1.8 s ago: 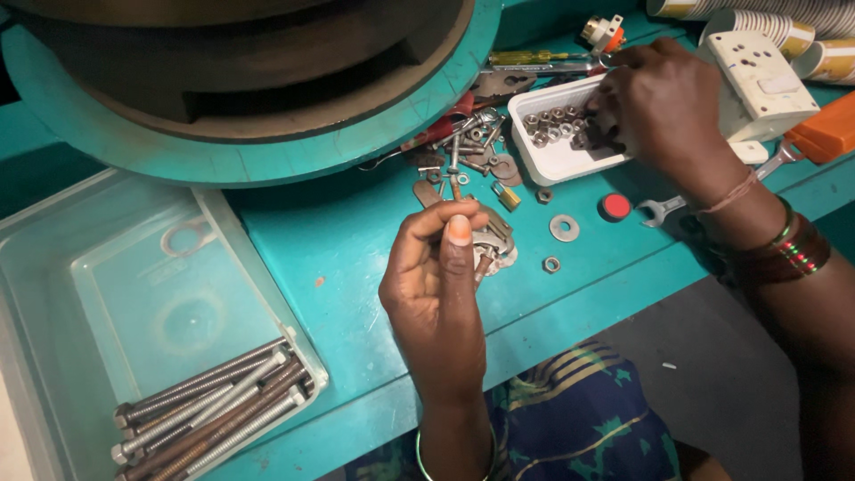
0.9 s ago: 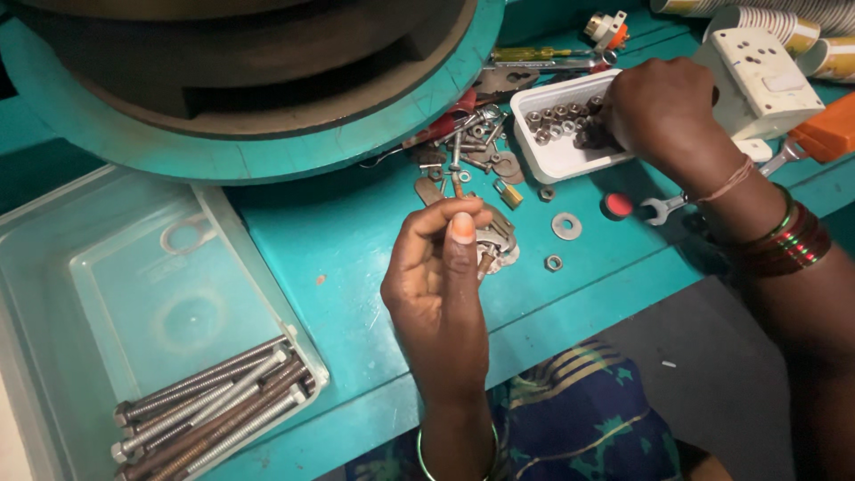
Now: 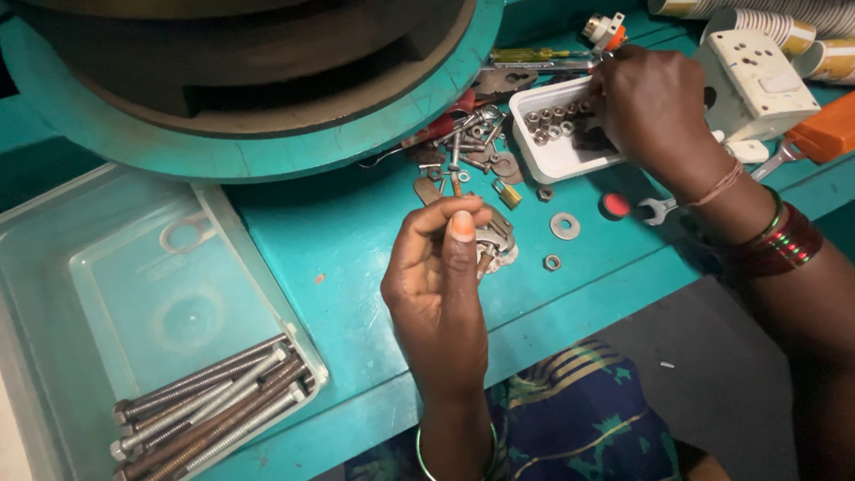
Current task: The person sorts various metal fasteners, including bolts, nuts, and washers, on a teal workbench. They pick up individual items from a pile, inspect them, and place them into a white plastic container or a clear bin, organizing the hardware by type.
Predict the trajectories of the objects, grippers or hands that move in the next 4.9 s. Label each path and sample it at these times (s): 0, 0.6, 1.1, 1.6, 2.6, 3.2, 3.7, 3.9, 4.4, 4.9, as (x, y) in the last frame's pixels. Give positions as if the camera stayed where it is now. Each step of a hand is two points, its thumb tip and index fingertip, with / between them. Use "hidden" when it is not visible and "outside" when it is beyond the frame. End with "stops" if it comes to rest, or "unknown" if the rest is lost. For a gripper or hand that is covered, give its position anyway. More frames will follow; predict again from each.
dark metal lever with roller: (593, 138) (593, 138) (598, 134) (621, 125) (611, 137) (626, 116) (630, 95) (635, 88) (630, 90) (616, 121)
right hand: (594, 97)/(607, 92) (625, 107)/(619, 101) (606, 149)/(596, 136) (637, 113)/(615, 105) (625, 131)/(620, 115) (626, 131)/(626, 105) (660, 107)/(629, 80) (668, 59)/(642, 77) (634, 114)/(634, 79) (613, 137)/(629, 114)

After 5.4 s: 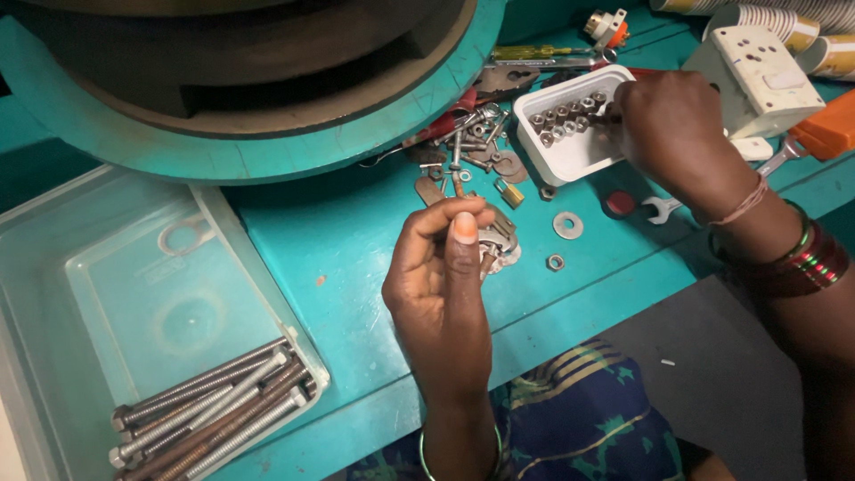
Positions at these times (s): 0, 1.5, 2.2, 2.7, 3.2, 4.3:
white plastic container: (580, 126) (580, 126) (574, 130) (560, 177) (425, 342) (373, 294)
dark metal lever with roller: (609, 122) (610, 132) (610, 132) (600, 162) hidden (386, 261)
left hand: (464, 222)/(476, 207) (460, 225)/(468, 212) (424, 233)/(432, 214) (412, 252)/(410, 224) (320, 328)/(347, 274) (221, 383)/(275, 313)
right hand: (608, 135)/(627, 118) (627, 125)/(642, 67) (608, 183)/(552, 88) (631, 224)/(542, 130) (497, 340)/(381, 296) (494, 169)/(477, 156)

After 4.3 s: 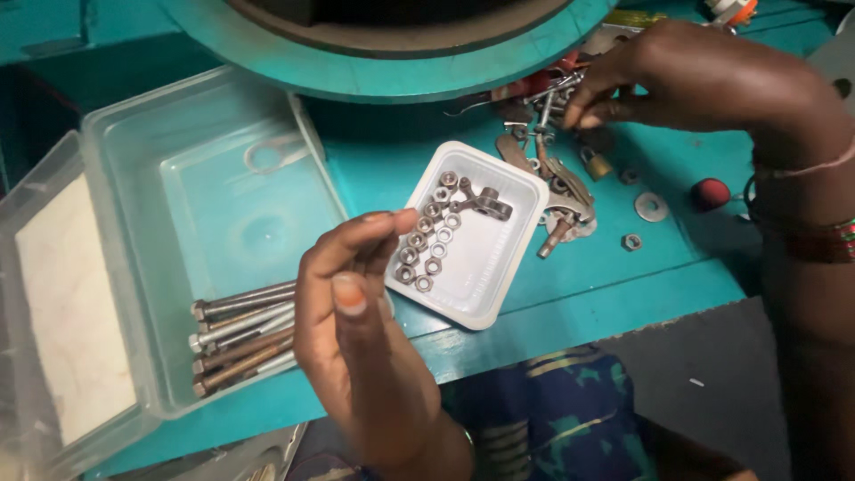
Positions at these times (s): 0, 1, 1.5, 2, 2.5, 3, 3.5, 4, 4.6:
slim silver wrench: (484, 103) (484, 103) (484, 103) (516, 98) (522, 112) stops
red-handled pliers: (565, 57) (565, 57) (565, 57) (565, 57) (565, 57) (565, 57) (565, 57) (565, 57) (550, 73)
short hex bolt: hidden hidden hidden hidden hidden (585, 71) (489, 166) (477, 186) (477, 186)
left hand: (346, 284)/(380, 233) (376, 261)/(400, 229) (379, 260)/(402, 228) (379, 256)/(402, 227) (375, 261)/(398, 228) (368, 262)/(391, 232) stops
right hand: (593, 133)/(576, 118) (558, 116)/(497, 99) (629, 75)/(594, 76) (609, 106)/(580, 107) (570, 99)/(559, 86) (588, 88)/(588, 69) (494, 180)/(493, 151) (663, 83)/(644, 71) (623, 85)/(611, 75)

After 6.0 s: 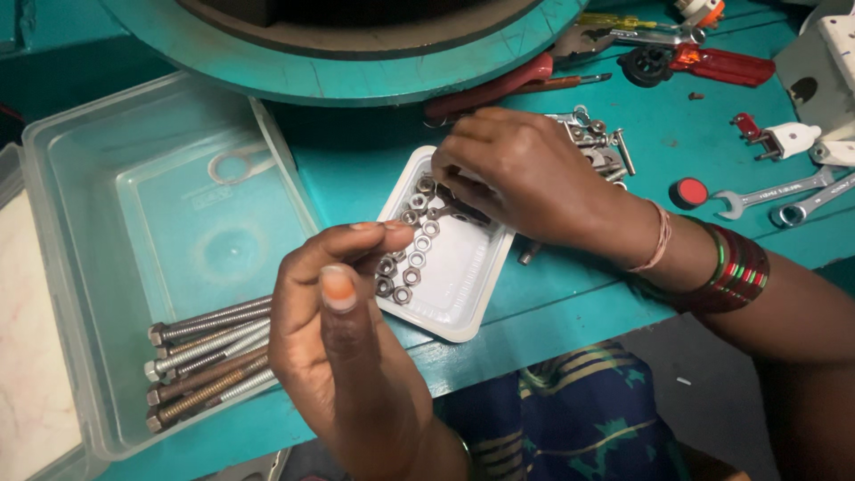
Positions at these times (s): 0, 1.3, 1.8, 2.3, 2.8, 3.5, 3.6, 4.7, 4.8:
small red tube: (496, 142) (496, 142) (512, 121) (600, 54) (632, 106) (686, 142) stops
right hand: (448, 186)/(451, 168) (548, 92)/(549, 79) (507, 132)/(507, 112) (597, 55)/(599, 33) (602, 88)/(606, 72) (652, 87)/(635, 74) (655, 107)/(639, 97) (637, 48)/(643, 29) (607, 49)/(610, 25)

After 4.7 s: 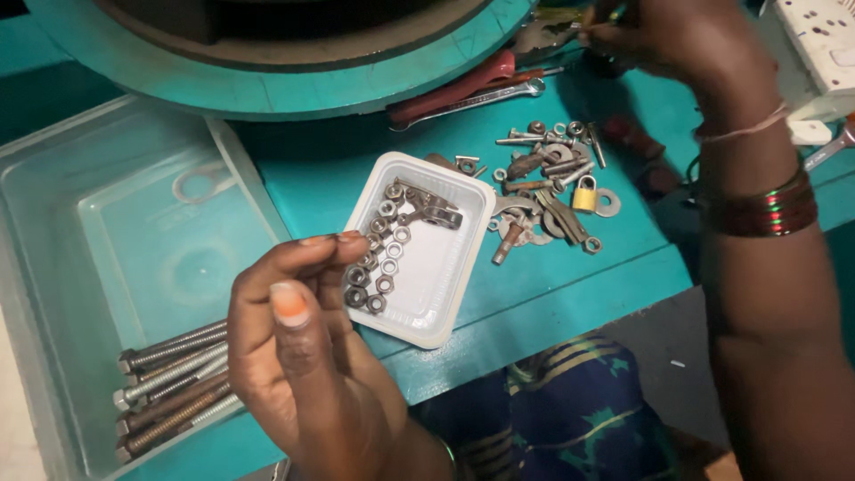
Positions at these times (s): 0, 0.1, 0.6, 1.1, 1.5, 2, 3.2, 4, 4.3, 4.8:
small dark metal block: hidden hidden hidden hidden hidden hidden (424, 236) (424, 229) (445, 185) (446, 192)
left hand: (286, 294)/(320, 259) (290, 292)/(324, 256) (321, 278)/(354, 243) (410, 234)/(411, 201) (423, 229)/(390, 194) (399, 231)/(372, 199) (280, 271)/(296, 165) (302, 233)/(311, 161) (318, 218)/(310, 160) (331, 212)/(324, 164)
right hand: (597, 39)/(602, 19) (566, 42)/(567, 18) (434, 200)/(422, 184) (537, 98)/(529, 87) (546, 131)/(527, 120) (521, 178)/(492, 162) (438, 254)/(424, 221) (444, 241)/(413, 207) (449, 189)/(416, 174) (476, 197)/(446, 167)

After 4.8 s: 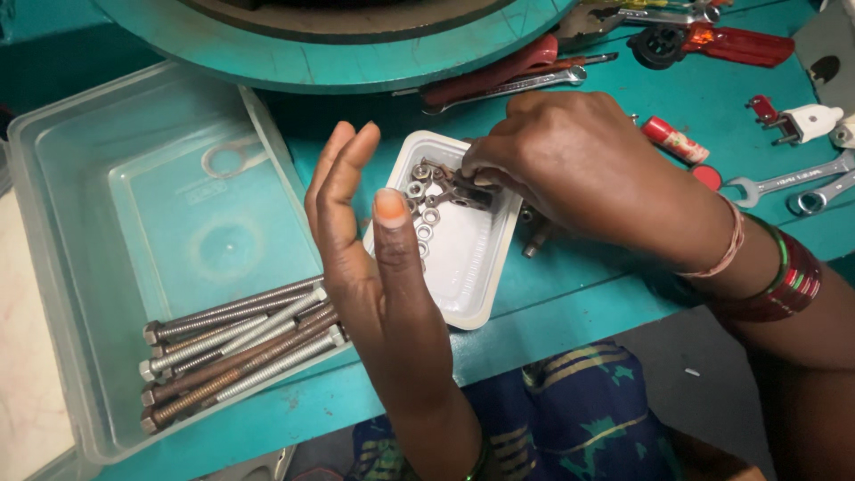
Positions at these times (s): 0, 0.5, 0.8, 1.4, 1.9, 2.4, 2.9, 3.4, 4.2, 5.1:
flat curved metal plate: hidden hidden hidden hidden (542, 172) (564, 117) (478, 244) (482, 247) (484, 247) (469, 241)
left hand: (385, 183)/(372, 138) (388, 186)/(378, 138) (385, 184)/(376, 137) (356, 194)/(367, 140) (349, 201)/(365, 138) (349, 203)/(372, 138) (347, 201)/(364, 133) (347, 205)/(367, 136) (352, 200)/(367, 136) (276, 300)/(335, 190)
right hand: (511, 186)/(483, 153) (507, 168)/(492, 146) (519, 167)/(475, 155) (515, 191)/(527, 147) (556, 177)/(569, 155) (592, 109)/(583, 90) (492, 231)/(479, 213) (503, 223)/(483, 212) (508, 194)/(483, 183) (516, 176)/(478, 160)

